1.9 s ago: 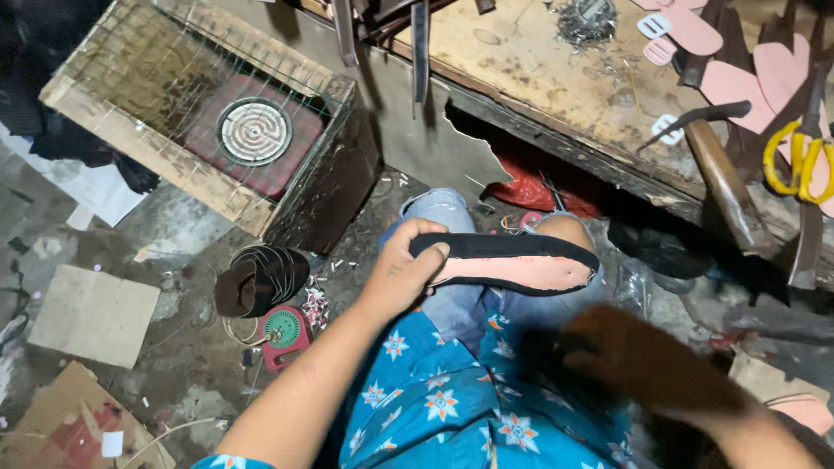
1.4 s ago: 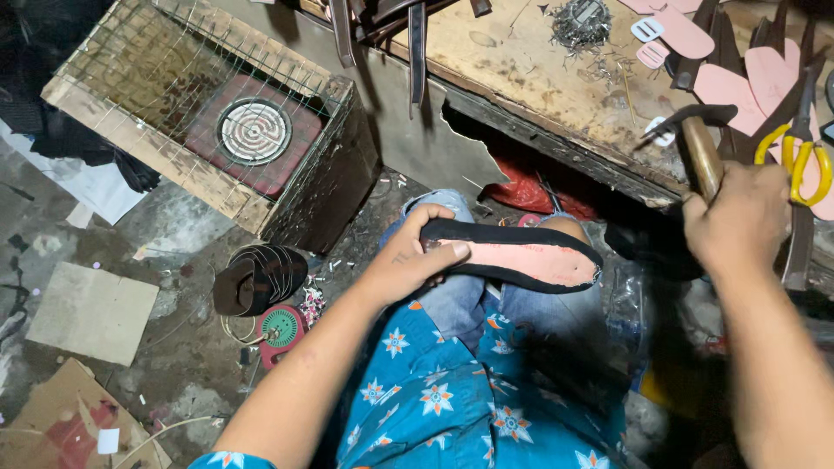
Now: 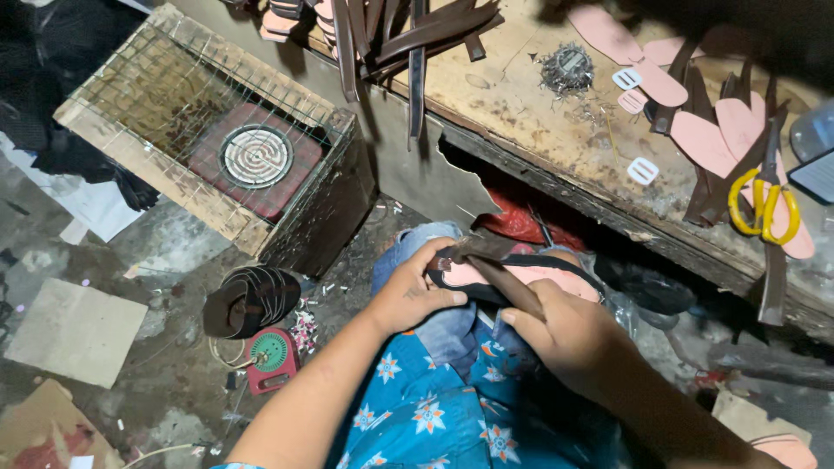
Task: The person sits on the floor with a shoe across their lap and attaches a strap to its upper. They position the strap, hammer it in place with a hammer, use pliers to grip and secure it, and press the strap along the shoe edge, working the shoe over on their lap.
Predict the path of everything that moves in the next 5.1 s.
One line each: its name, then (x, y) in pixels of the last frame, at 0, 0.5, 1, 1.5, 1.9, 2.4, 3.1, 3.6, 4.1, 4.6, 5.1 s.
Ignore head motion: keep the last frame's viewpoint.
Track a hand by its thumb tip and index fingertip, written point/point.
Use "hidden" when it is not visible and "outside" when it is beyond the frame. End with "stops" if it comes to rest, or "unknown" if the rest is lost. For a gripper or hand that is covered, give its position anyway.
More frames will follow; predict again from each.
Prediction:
black shoe on a wooden last: (516, 279) (510, 282) (455, 298) (499, 320) (508, 326) (501, 331) stops
wooden-handled hammer: (508, 284) (604, 185) (645, 198) stops
metal pincer pliers: hidden (540, 383) (540, 383) (589, 339) (589, 323) (589, 325) (582, 311) (586, 311) (583, 317) (581, 320) (579, 322)
left hand: (465, 300)/(463, 244) (463, 304)/(462, 243) (431, 231)/(449, 198) (540, 306)/(551, 247) (550, 319)/(572, 260) (545, 298)/(567, 262) (562, 302)/(578, 268) (563, 301)/(577, 276) (561, 302)/(574, 283) (561, 306)/(566, 284) (565, 304)/(564, 280)
right hand: (512, 317)/(523, 294) (603, 225)/(627, 197) (546, 323)/(560, 302) (577, 350)/(573, 332) (575, 343)/(567, 316) (580, 341)/(582, 314) (589, 329)/(591, 321) (582, 331)/(588, 322) (576, 343)/(584, 332) (577, 345)/(590, 334) (567, 347)/(584, 332)

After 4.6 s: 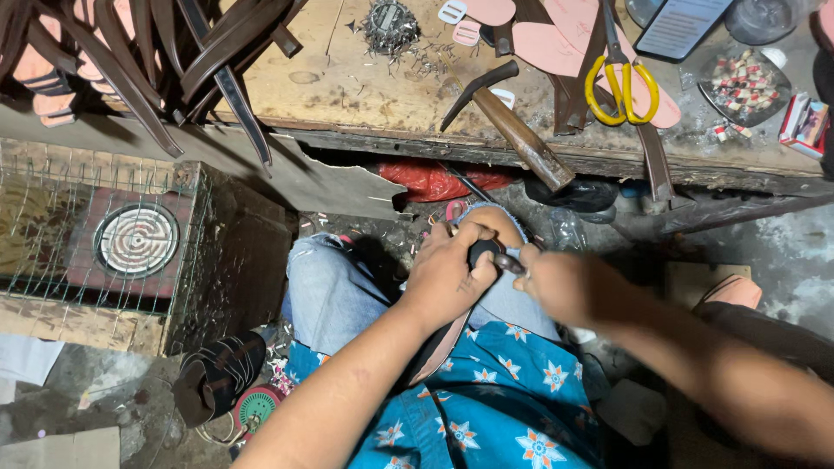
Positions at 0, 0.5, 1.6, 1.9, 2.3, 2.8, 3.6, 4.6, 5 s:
black shoe on a wooden last: (450, 317) (447, 314) (394, 264) (397, 264) (394, 264) (400, 263) stops
wooden-handled hammer: (516, 129) (516, 129) (526, 124) (557, 245) (533, 262) (581, 247) (496, 268) (513, 268) (510, 261)
metal pincer pliers: (512, 266) (509, 270) (506, 376) stops
left hand: (488, 262)/(486, 237) (491, 257)/(485, 233) (435, 293)/(447, 219) (451, 284)/(444, 221) (446, 281)/(443, 224) (450, 283)/(449, 229) (456, 282)/(434, 223) (464, 290)/(448, 229) (392, 316)/(369, 240)
right hand: (523, 286)/(532, 270) (514, 293)/(525, 271) (528, 163)/(540, 127) (549, 256)/(544, 255) (517, 281)/(516, 255) (518, 284)/(530, 273) (509, 303)/(521, 281) (526, 295)/(534, 275) (521, 295)/(520, 263)

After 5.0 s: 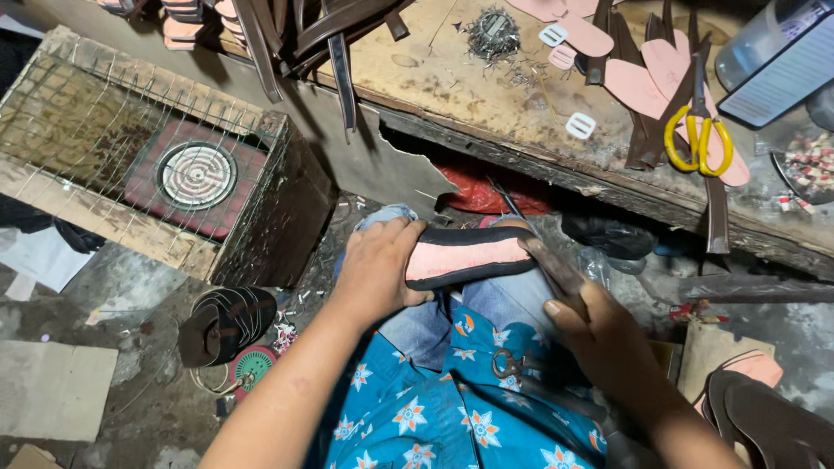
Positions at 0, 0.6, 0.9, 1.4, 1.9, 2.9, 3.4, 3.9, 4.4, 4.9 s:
black shoe on a wooden last: (447, 257) (450, 253) (448, 253) (439, 251) (372, 264) (353, 276) (345, 277) (356, 285) (348, 281) (438, 267)
wooden-handled hammer: (558, 274) (549, 291) (561, 229) (599, 159) (513, 235) (480, 252) (431, 236) (459, 277) (455, 261) (553, 233)
left hand: (424, 301)/(423, 224) (425, 297)/(425, 223) (453, 294)/(447, 220) (423, 240)/(454, 219) (277, 225)/(319, 203) (318, 318)/(308, 290) (316, 323)/(306, 287) (325, 325)/(322, 303) (320, 307)/(323, 294) (406, 330)/(411, 258)
right hand: (558, 309)/(559, 281) (532, 308)/(536, 278) (564, 263)/(575, 226) (602, 181)/(613, 151) (493, 257)/(491, 241) (487, 280)/(484, 238) (431, 252)/(423, 211) (467, 302)/(462, 268) (467, 285)/(462, 260) (556, 264)/(563, 213)

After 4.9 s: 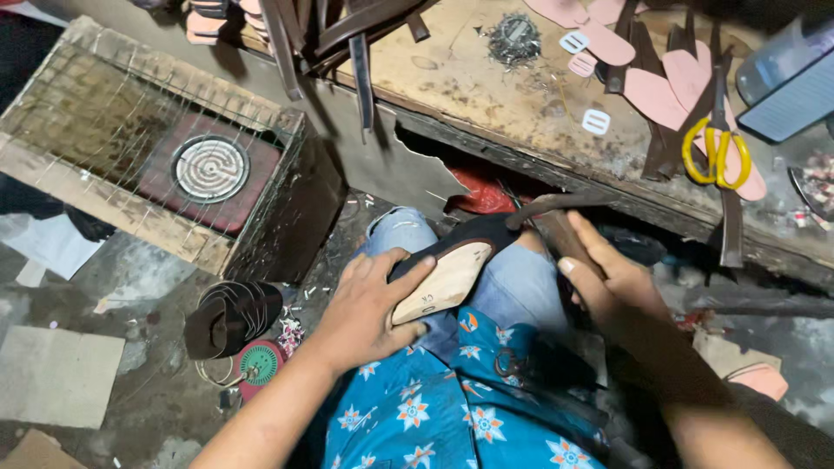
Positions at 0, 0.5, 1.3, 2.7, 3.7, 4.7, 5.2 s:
black shoe on a wooden last: (450, 270) (475, 271) (461, 258) (355, 300) (358, 289) (374, 287) (374, 287)
wooden-handled hammer: (564, 240) (562, 253) (624, 282) (604, 274) (612, 143) stops
metal pincer pliers: (537, 375) (537, 375) (537, 375) (578, 286) (573, 148) stops
left hand: (416, 331)/(424, 259) (451, 337)/(452, 242) (478, 286)/(469, 239) (345, 258)/(337, 238) (357, 254)/(338, 238) (387, 215)/(405, 211) (315, 235)/(265, 202)
right hand: (567, 270)/(576, 220) (557, 280)/(562, 248) (618, 307)/(623, 263) (593, 295)/(609, 282) (633, 155)/(677, 135) (476, 283)/(457, 271) (495, 254)/(482, 247)

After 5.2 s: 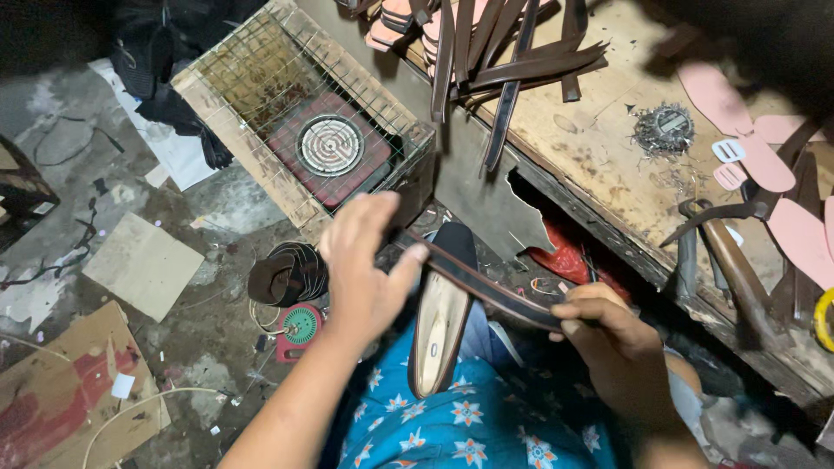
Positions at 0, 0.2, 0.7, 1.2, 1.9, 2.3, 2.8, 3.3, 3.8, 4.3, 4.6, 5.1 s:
black strap with brown edging: (485, 287) (476, 307) (285, 246) (320, 179) (323, 182) (286, 197) (240, 214) (293, 173) (293, 168) (200, 256) (330, 253) (440, 284)
left hand: (414, 250)/(387, 210) (474, 323)/(489, 299) (288, 216)/(283, 204) (275, 136)/(299, 132) (289, 131)/(300, 132) (291, 146)/(294, 149) (236, 195)/(236, 190) (266, 154)/(292, 135) (257, 149)/(278, 130) (165, 261)/(184, 263) (301, 253)/(307, 246) (404, 272)/(415, 275)
right hand: (568, 327)/(558, 316) (554, 312)/(552, 278) (573, 350)/(567, 322) (552, 369)/(551, 332) (558, 367)/(558, 340) (558, 363)/(559, 336) (554, 369)/(555, 344) (567, 370)/(566, 347) (564, 368)/(565, 352) (562, 346)/(561, 335) (490, 306)/(488, 270) (504, 304)/(493, 302)

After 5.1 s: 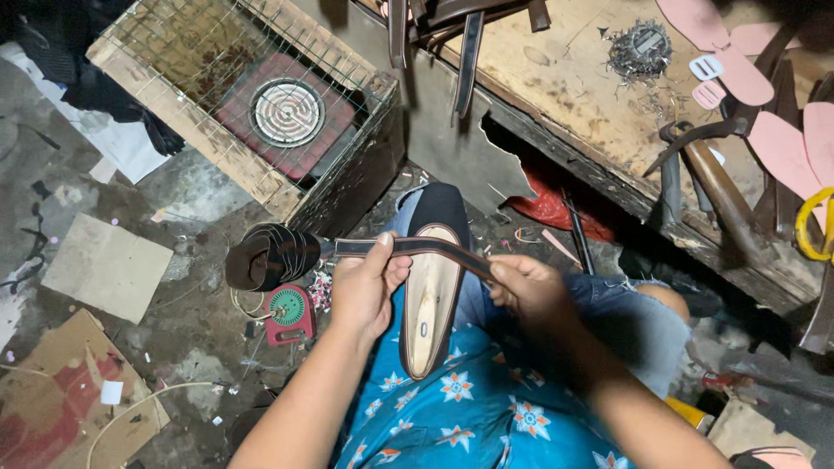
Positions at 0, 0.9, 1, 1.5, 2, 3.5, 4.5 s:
black shoe on a wooden last: (433, 281) (496, 271) (494, 279) (486, 290) (518, 292) (507, 266) (505, 275)
black strap with brown edging: (424, 246) (482, 285) (485, 287) (479, 303) (504, 317) (500, 271) (495, 281)
left hand: (384, 238)/(397, 240) (440, 270)/(450, 277) (438, 276)/(454, 277) (433, 283)/(456, 278) (461, 293)/(519, 300) (505, 294)/(494, 230) (504, 292)/(495, 258)
right hand: (491, 258)/(479, 257) (539, 299)/(519, 303) (540, 301)/(522, 299) (527, 314)/(503, 313) (536, 299)/(518, 272) (519, 240)/(506, 231) (517, 275)/(496, 255)

